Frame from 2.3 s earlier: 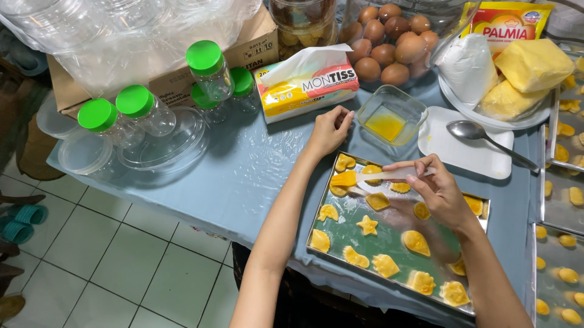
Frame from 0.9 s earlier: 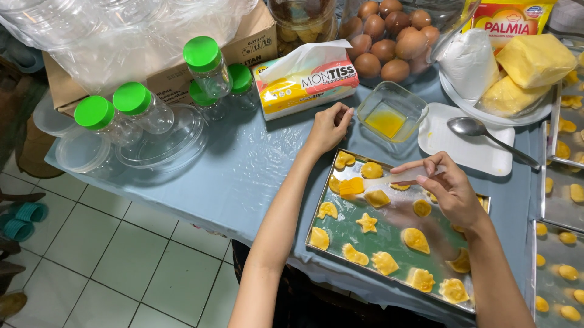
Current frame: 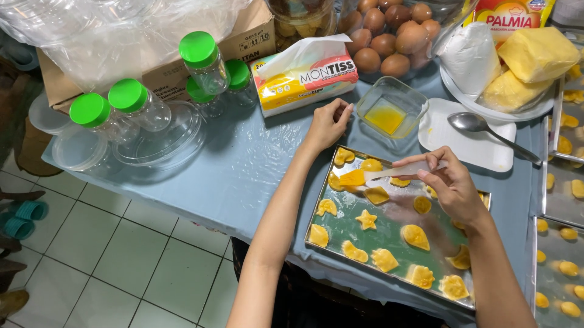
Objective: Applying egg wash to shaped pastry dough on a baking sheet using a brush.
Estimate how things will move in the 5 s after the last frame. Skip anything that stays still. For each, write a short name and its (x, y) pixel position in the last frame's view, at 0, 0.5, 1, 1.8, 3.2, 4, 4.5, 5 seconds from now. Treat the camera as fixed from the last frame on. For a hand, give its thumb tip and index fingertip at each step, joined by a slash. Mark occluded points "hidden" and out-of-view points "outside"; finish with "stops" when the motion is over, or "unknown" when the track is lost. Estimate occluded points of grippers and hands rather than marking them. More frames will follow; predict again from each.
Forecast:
silicone pastry brush with orange bristles and translucent handle: (389, 173) (390, 174) (390, 175) (425, 131) (422, 174) (429, 175) (430, 174) (420, 175)
right hand: (421, 171)/(435, 174) (424, 170)/(438, 173) (424, 171)/(437, 175) (444, 144)/(456, 143) (457, 154)/(459, 155) (463, 152)/(466, 154) (465, 150)/(469, 152) (455, 153)/(457, 156)

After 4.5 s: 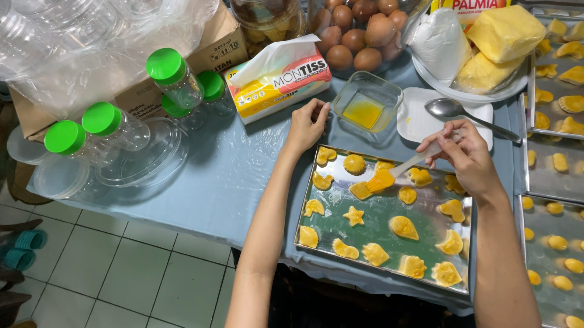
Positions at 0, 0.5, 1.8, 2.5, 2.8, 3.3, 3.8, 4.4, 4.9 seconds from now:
silicone pastry brush with orange bristles and translucent handle: (410, 163) (400, 165) (399, 164) (400, 169) (407, 163) (423, 119) (416, 119) (452, 139) (443, 163)
right hand: (441, 136)/(445, 138) (431, 140)/(433, 143) (426, 141)/(431, 144) (429, 141)/(434, 144) (435, 138)/(442, 141) (466, 117)/(471, 123) (443, 124)/(447, 128) (509, 115)/(497, 112) (487, 120)/(470, 125)

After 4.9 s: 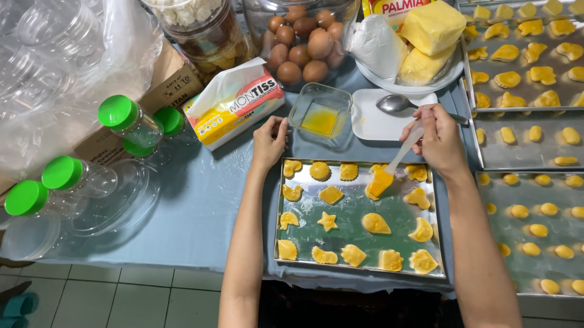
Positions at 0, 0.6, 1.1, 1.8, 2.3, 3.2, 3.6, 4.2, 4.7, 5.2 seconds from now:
silicone pastry brush with orange bristles and translucent handle: (400, 156) (398, 155) (400, 158) (396, 155) (406, 154) (344, 131) (365, 122) (400, 124) (395, 154) (402, 154)
right hand: (428, 109)/(416, 116) (425, 110)/(413, 119) (431, 108)/(420, 117) (422, 107)/(416, 120) (432, 106)/(425, 118) (362, 140)/(353, 134) (386, 122)/(384, 123) (448, 106)/(436, 104) (421, 112)/(410, 121) (429, 111)/(417, 120)

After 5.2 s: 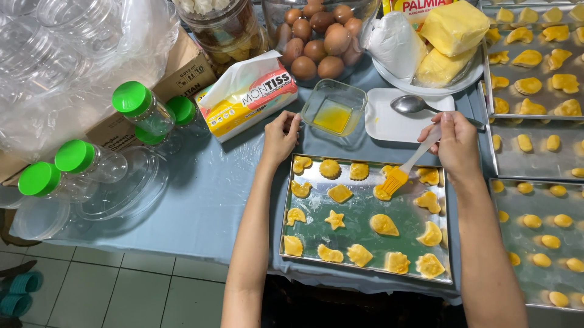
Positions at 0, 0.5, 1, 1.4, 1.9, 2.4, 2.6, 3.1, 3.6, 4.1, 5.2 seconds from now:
silicone pastry brush with orange bristles and translucent handle: (415, 157) (423, 154) (387, 119) (358, 125) (376, 118) (411, 121) (450, 150) (478, 201) (477, 205) (484, 209) (493, 217)
right hand: (446, 113)/(434, 123) (461, 110)/(444, 119) (431, 116)/(421, 116) (381, 132)/(372, 130) (412, 124)/(399, 122) (476, 115)/(450, 116) (521, 148)/(502, 152) (539, 194)/(520, 194) (538, 197)/(519, 199) (550, 206)/(530, 201) (551, 223)/(532, 215)

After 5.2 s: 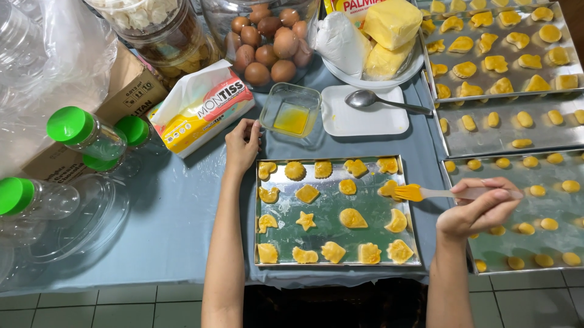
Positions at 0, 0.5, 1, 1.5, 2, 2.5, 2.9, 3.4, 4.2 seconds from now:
silicone pastry brush with orange bristles and translucent handle: (454, 194) (454, 194) (454, 196) (454, 195) (448, 200) (447, 203) (435, 194) stops
right hand: (503, 191)/(487, 186) (505, 194)/(490, 188) (503, 196)/(487, 188) (502, 201)/(486, 191) (496, 198)/(475, 190) (500, 208)/(477, 191) (482, 197)/(459, 186) (493, 206)/(466, 195) (487, 199)/(464, 191)

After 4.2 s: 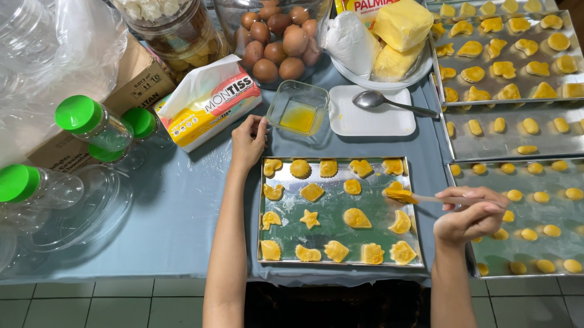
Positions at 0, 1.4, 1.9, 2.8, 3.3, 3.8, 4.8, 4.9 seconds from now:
silicone pastry brush with orange bristles and translucent handle: (442, 200) (330, 116) (388, 142) (404, 235) (403, 235) (397, 237) (416, 246) (404, 242)
right hand: (493, 204)/(469, 195) (347, 118)/(344, 117) (431, 140)/(420, 141) (430, 249)/(445, 254) (426, 244)/(442, 251) (420, 247)/(434, 253) (442, 253)/(456, 263) (427, 250)/(441, 256)

